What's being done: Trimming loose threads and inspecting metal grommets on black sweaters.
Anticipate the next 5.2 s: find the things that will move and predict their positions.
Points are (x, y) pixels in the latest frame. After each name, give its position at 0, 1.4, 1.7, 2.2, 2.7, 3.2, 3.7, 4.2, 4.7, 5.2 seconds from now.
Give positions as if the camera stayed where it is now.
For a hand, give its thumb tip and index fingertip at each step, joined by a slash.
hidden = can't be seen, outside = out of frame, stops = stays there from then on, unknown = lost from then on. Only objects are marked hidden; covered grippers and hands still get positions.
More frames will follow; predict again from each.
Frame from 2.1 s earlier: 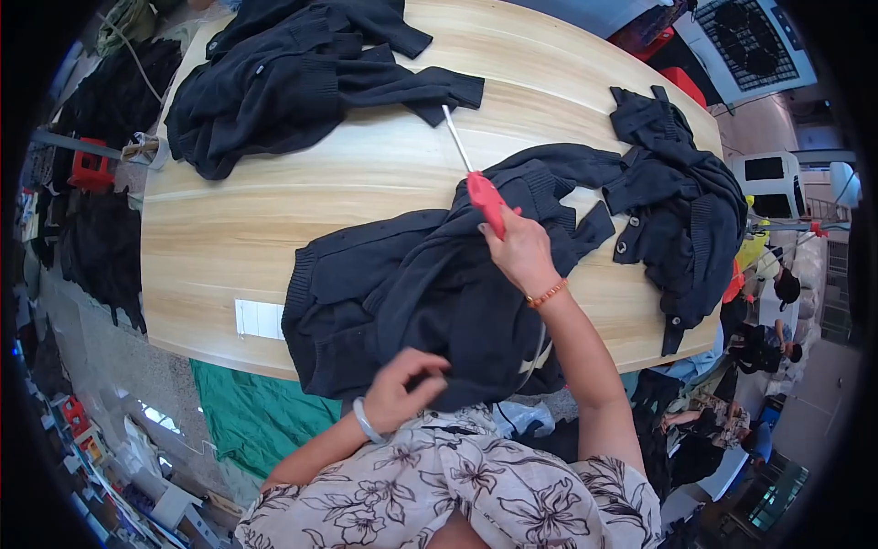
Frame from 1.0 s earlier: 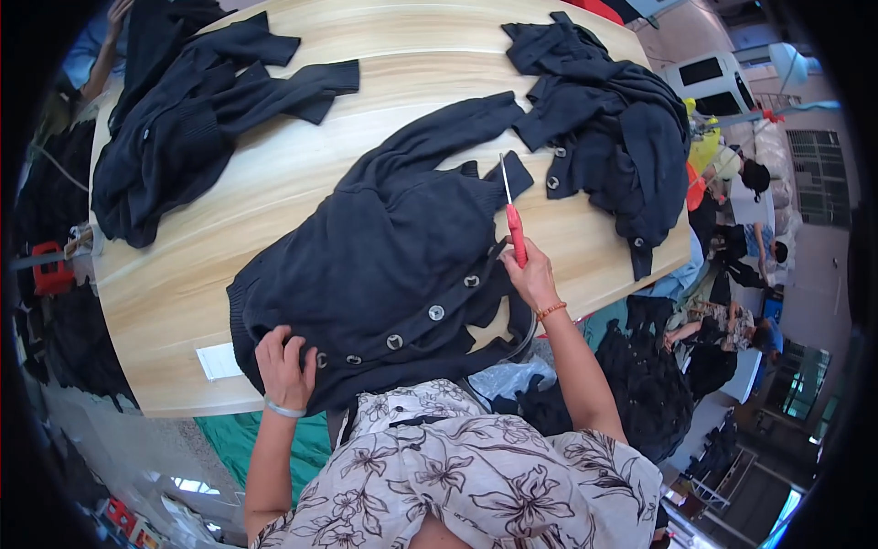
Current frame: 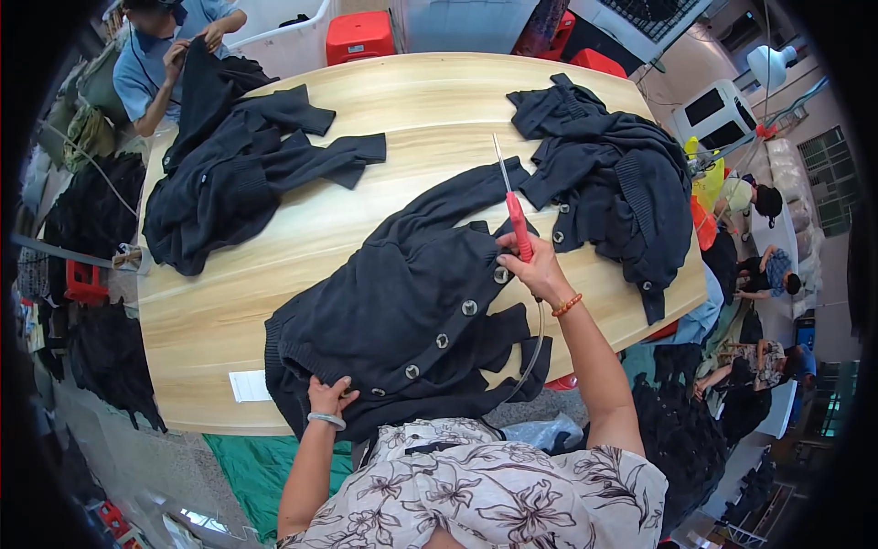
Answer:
red air blow gun with metal nozzle: (516, 214) (390, 360) (418, 355) (430, 353) (442, 351) (466, 345) (464, 352) (496, 334) (503, 337) (518, 335)
black buttoned cardigan: (398, 316) (382, 305) (382, 301) (382, 299) (382, 298) (383, 291) (389, 285) (396, 285) (393, 279) (399, 277)
left hand: (345, 375)/(329, 365) (305, 350)/(311, 347) (330, 343)/(347, 337) (334, 331)/(345, 329) (347, 321)/(371, 321) (371, 315)/(379, 311) (364, 303)/(378, 302) (412, 287)/(421, 287) (403, 286)/(419, 285) (448, 275)/(457, 281)
right hand: (503, 258)/(503, 244) (407, 374)/(413, 358) (430, 367)/(431, 352) (443, 367)/(449, 352) (451, 366)/(451, 351) (472, 364)/(480, 352) (471, 368)/(480, 356) (499, 352)/(504, 343) (505, 356)/(510, 349) (518, 351)/(524, 345)

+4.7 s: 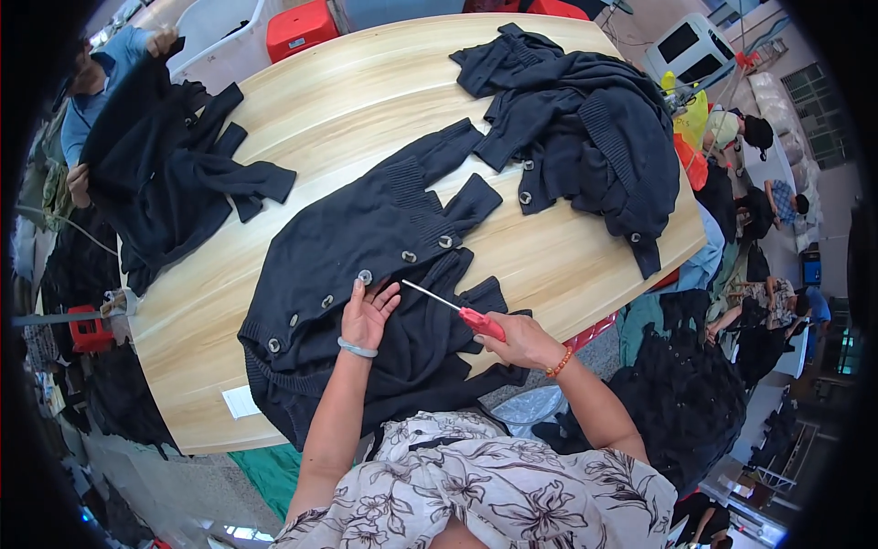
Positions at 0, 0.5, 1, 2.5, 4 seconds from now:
red air blow gun with metal nozzle: (473, 318) (491, 314) (498, 321) (444, 337) (412, 403)
black buttoned cardigan: (350, 274) (355, 272) (355, 272) (356, 296) (335, 289)
left hand: (361, 280)/(379, 275) (407, 260)/(421, 263) (410, 260)/(428, 263) (353, 379)/(339, 364) (273, 338)/(249, 302)
right hand: (477, 340)/(484, 330) (493, 332)/(501, 323) (500, 337)/(508, 331) (445, 354)/(449, 347) (429, 413)/(431, 403)

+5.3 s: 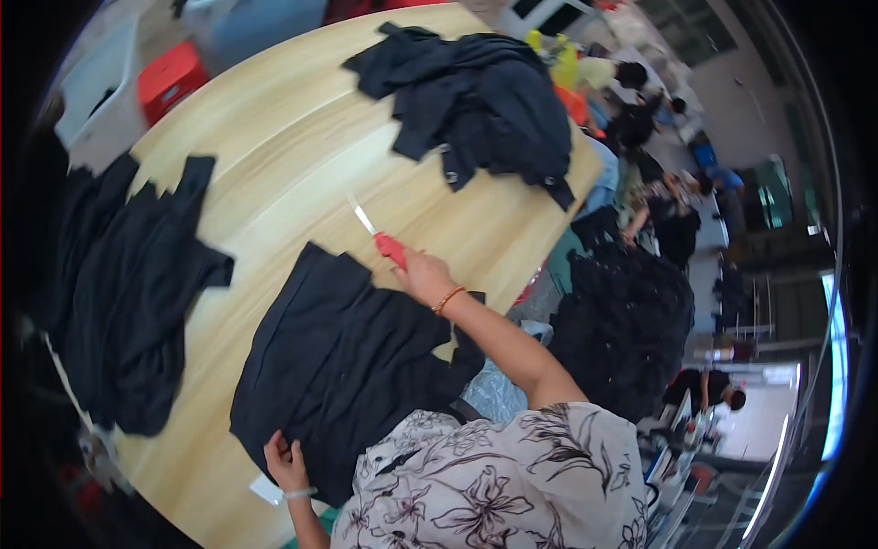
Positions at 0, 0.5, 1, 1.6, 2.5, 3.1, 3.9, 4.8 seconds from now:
red air blow gun with metal nozzle: (388, 247) (487, 294) (489, 297) (409, 357) (428, 336) (345, 412) (276, 184) (428, 354)
black buttoned cardigan: (343, 371) (336, 367) (325, 377) (335, 375) (314, 361) (314, 361) (329, 361) (343, 349)
left hand: (295, 443)/(279, 432) (340, 416)/(329, 398) (398, 319)/(372, 296) (414, 317)/(392, 294) (373, 361)/(356, 349) (306, 439)/(278, 435) (230, 409)/(208, 399) (334, 436)/(318, 433)
right hand: (394, 269)/(407, 260) (486, 310)/(496, 299) (494, 309)/(496, 293) (430, 357)/(421, 341) (440, 344)/(427, 331) (366, 408)/(361, 393) (270, 219)/(289, 204) (438, 361)/(427, 341)

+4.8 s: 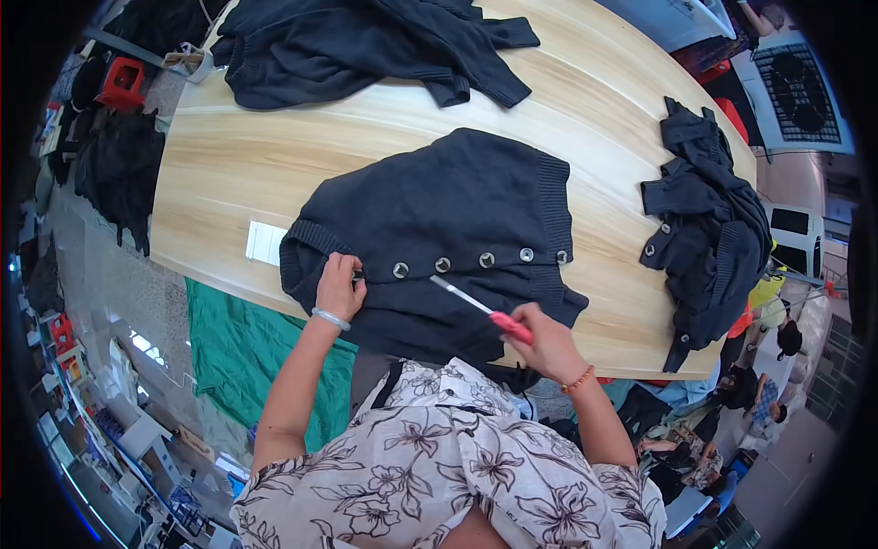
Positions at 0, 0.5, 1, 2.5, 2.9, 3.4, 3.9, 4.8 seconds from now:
red air blow gun with metal nozzle: (508, 324) (438, 301) (477, 314) (530, 324) (522, 317) (538, 323) (544, 320) (563, 331)
black buttoned cardigan: (439, 247) (437, 247) (434, 247) (437, 240) (432, 236) (448, 236) (445, 233) (460, 241)
left hand: (360, 281)/(356, 264) (359, 276)/(355, 264) (397, 274)/(397, 261) (475, 268)/(479, 248) (461, 266)/(461, 256) (492, 263)/(505, 237) (487, 249)/(494, 239) (531, 254)/(537, 244)
right hand: (507, 337)/(521, 316) (449, 320)/(456, 303) (483, 332)/(491, 317) (527, 340)/(533, 331) (525, 337)/(533, 329) (539, 338)/(544, 329) (545, 339)/(551, 333) (562, 348)/(568, 343)

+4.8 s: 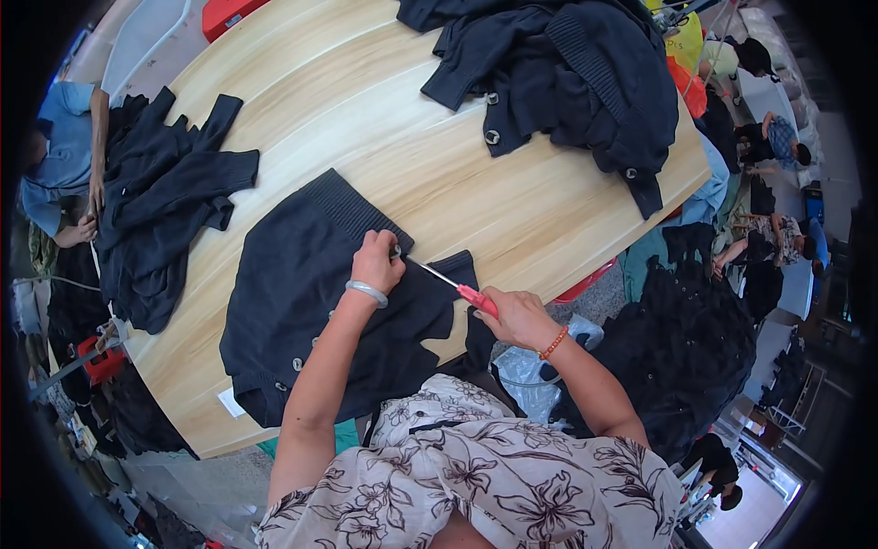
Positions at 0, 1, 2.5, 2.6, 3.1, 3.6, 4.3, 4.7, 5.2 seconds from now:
red air blow gun with metal nozzle: (472, 296) (553, 271) hidden hidden hidden hidden hidden hidden hidden
black buttoned cardigan: (329, 299) (353, 295) (334, 306) (346, 307) (285, 315) (286, 295) (274, 306) (292, 301) (283, 305)
small black thread snips: hidden (577, 254) (591, 324) (502, 310) (338, 257) (328, 223) (331, 227) stops
left hand: (394, 254)/(390, 241) (365, 275)/(362, 239) (286, 376)/(254, 357) (285, 372)/(255, 350) (233, 336)/(215, 313) (222, 345)/(209, 332) (235, 344)/(232, 343) (236, 360)/(236, 356) (239, 342)/(239, 342)
right hand: (481, 314)/(489, 301) (546, 285)/(548, 287) (586, 317)/(586, 319) (485, 303)/(487, 304) (340, 255)/(343, 245) (331, 219)/(331, 210) (333, 226)/(334, 216) stops

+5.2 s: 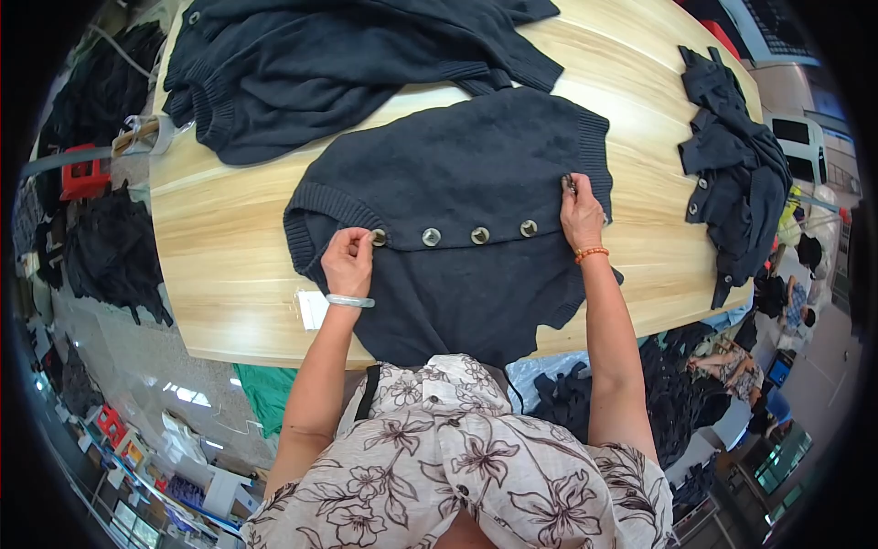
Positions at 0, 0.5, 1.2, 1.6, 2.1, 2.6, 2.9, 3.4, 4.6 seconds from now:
black buttoned cardigan: (460, 222) (463, 222) (467, 217) (476, 216) (484, 214) (489, 212) (487, 213) (490, 213) (492, 207)
small black thread snips: (569, 185) (561, 185) (566, 191) (564, 183) (529, 248) (486, 240) (483, 246) (533, 247) (551, 228)
left hand: (367, 234)/(366, 235) (412, 241)/(428, 247) (465, 243)/(465, 218) (463, 228)/(465, 224) (450, 215)/(451, 216) (456, 221)/(460, 227) (452, 223)/(456, 228) (452, 227)/(455, 236) (495, 229)/(500, 220)
right hand: (567, 186)/(570, 176) (560, 185)/(564, 177) (565, 187)/(557, 187) (565, 185)/(555, 185) (510, 249)/(519, 227) (485, 239)/(487, 219) (488, 247)/(488, 234) (520, 238)/(527, 218) (545, 219)/(537, 226)

